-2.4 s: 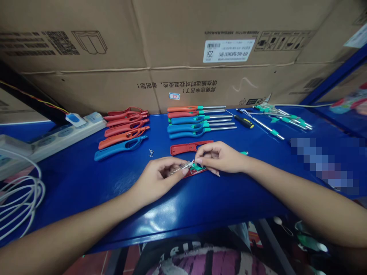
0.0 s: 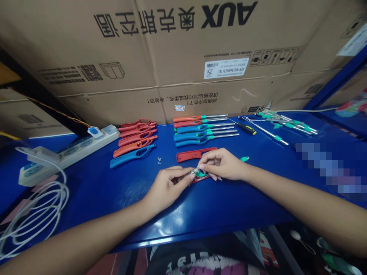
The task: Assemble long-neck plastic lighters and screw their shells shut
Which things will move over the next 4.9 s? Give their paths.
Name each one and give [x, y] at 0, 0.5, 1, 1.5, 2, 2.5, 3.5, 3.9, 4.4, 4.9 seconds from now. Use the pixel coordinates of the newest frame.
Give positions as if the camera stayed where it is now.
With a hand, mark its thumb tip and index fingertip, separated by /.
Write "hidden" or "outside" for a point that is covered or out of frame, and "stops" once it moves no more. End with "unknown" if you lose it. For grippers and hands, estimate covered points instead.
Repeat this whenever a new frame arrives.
clear lighter fuel tank: [190, 174] [189, 173] [189, 174] [188, 175] [188, 176] [187, 175] [184, 178] stops
left hand: [195, 176]/[200, 174] [195, 173]/[198, 169] [196, 175]/[199, 170] [195, 177]/[198, 170] [195, 177]/[198, 170] [194, 176]/[198, 169] [190, 180]/[191, 176] [191, 179]/[192, 179] stops
right hand: [196, 169]/[201, 172] [199, 168]/[202, 168] [198, 169]/[202, 170] [197, 166]/[203, 171] [197, 169]/[202, 171] [198, 169]/[201, 171] [201, 158]/[202, 167] [202, 163]/[199, 167] [209, 186]/[197, 179] [206, 176]/[199, 174]

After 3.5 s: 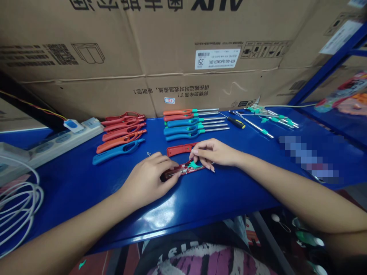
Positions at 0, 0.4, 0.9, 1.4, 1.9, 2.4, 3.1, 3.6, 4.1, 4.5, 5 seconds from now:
left hand: [179, 174]/[181, 170] [181, 173]/[182, 173] [179, 173]/[182, 174] [179, 174]/[180, 174] [179, 176]/[178, 173] [184, 185]/[197, 171] stops
right hand: [190, 152]/[192, 161] [191, 156]/[189, 161] [199, 179]/[187, 173] [196, 169]/[189, 168] [202, 169]/[202, 170] [203, 167]/[203, 169] [204, 165]/[202, 167] [203, 166]/[201, 170] stops

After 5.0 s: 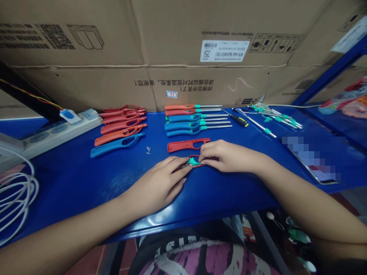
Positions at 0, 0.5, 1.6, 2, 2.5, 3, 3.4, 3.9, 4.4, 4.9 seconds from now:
red long-neck lighter body: [194, 162] [194, 162] [194, 164] [196, 164] [194, 164] [194, 165] [193, 164] [188, 160] [189, 156] [188, 167]
red lighter shell half: [188, 144] [188, 144] [188, 144] [192, 149] [192, 160] [192, 162] [191, 162] [186, 158] hidden hidden
left hand: [183, 180]/[197, 168] [184, 180]/[196, 168] [180, 172]/[184, 164] [176, 161]/[185, 148] [181, 170]/[186, 160] [180, 171]/[184, 162] [179, 173]/[183, 165] [179, 165]/[180, 161] [183, 166]/[182, 153] [186, 177]/[183, 167]
right hand: [203, 162]/[200, 167] [200, 164]/[200, 167] [206, 148]/[206, 147] [202, 141]/[201, 141] [202, 166]/[196, 156] [200, 170]/[195, 159] [198, 168]/[193, 156] [197, 162]/[203, 160] [200, 151]/[204, 153] [194, 171]/[188, 164]

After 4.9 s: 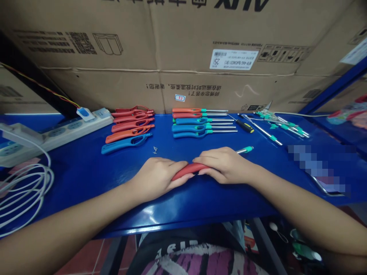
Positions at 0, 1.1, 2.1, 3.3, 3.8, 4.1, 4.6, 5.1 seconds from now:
red long-neck lighter body: [194, 168] [188, 148] [192, 157] [201, 161] [204, 166] [204, 168] [200, 170] [204, 167]
black and yellow screwdriver: [243, 125] [243, 125] [243, 125] [242, 123] [214, 129] [181, 136] [170, 141] [206, 117]
small metal screw: hidden hidden hidden hidden hidden hidden [146, 152] [167, 136]
left hand: [191, 177]/[188, 168] [180, 155]/[183, 149] [185, 165]/[189, 159] [184, 170]/[191, 157] [187, 175]/[195, 164] [188, 178]/[195, 168] [189, 179]/[194, 171] [189, 176]/[198, 165]
right hand: [199, 173]/[193, 166] [229, 138]/[227, 133] [210, 154]/[208, 153] [243, 129]/[249, 124] unknown

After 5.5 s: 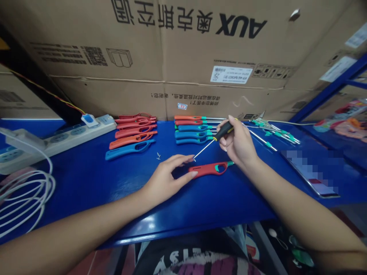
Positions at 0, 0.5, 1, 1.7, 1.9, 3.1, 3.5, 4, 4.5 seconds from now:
black and yellow screwdriver: [218, 136] [216, 141] [218, 147] [218, 153] [218, 153] [215, 146] [215, 150] stops
small metal screw: [194, 160] [192, 168] [193, 175] [196, 177] [196, 178] [196, 172] stops
left hand: [196, 173]/[196, 159] [194, 171]/[193, 172] [197, 181]/[194, 179] [198, 183]/[196, 182] [198, 183]/[196, 181] [197, 183]/[198, 165] [195, 180]/[198, 168] [195, 179]/[198, 168] [195, 180]/[195, 172]
right hand: [228, 114]/[223, 127] [224, 116]/[218, 131] [223, 121]/[218, 135] [218, 131]/[219, 140] [218, 132]/[218, 141] [209, 142]/[212, 119] [206, 152]/[208, 128] [205, 155]/[207, 131] [204, 156]/[204, 130]

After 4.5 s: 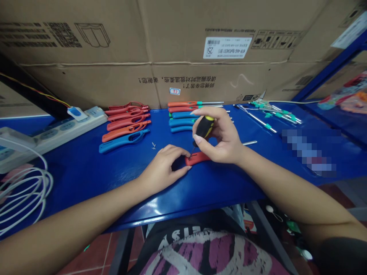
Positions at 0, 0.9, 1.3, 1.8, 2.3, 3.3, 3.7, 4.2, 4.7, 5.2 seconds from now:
right hand: [196, 142]/[193, 114] [193, 141]/[183, 111] [192, 137]/[182, 113] [201, 128]/[186, 112] [195, 134]/[186, 115] [202, 132]/[187, 116] [202, 136]/[184, 118] [200, 135]/[183, 118] [196, 138]/[185, 118] [198, 136]/[184, 123]

